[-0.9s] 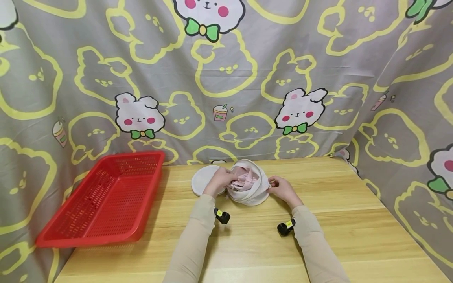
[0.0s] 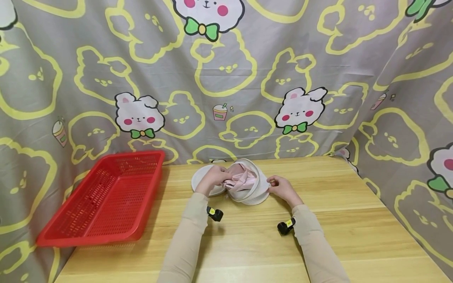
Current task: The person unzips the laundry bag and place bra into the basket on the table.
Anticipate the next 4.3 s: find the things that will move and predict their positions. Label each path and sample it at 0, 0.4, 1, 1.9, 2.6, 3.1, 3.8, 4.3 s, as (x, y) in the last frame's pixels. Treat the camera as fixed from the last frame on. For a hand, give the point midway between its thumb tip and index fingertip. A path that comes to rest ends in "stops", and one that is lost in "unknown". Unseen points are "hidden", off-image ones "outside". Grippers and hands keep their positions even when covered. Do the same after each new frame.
pink satin bra: (239, 178) (236, 177) (230, 171) (227, 163) (224, 155) (223, 149) (220, 141) (216, 138)
left hand: (229, 179) (225, 179) (217, 175) (213, 167) (209, 158) (208, 152) (205, 144) (200, 141)

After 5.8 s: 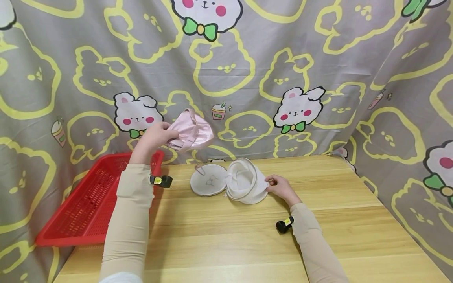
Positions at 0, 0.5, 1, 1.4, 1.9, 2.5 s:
pink satin bra: (190, 130) (171, 128) (152, 128) (137, 129) (122, 137) (115, 150)
left hand: (175, 135) (155, 130) (135, 130) (119, 134) (104, 142) (100, 158)

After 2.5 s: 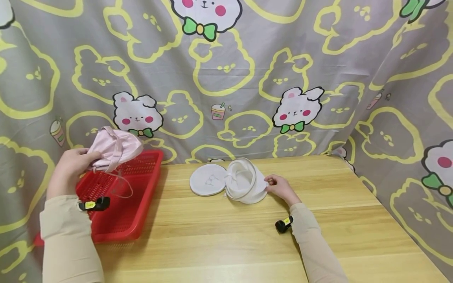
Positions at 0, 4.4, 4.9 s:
pink satin bra: (115, 149) (128, 192) (128, 192)

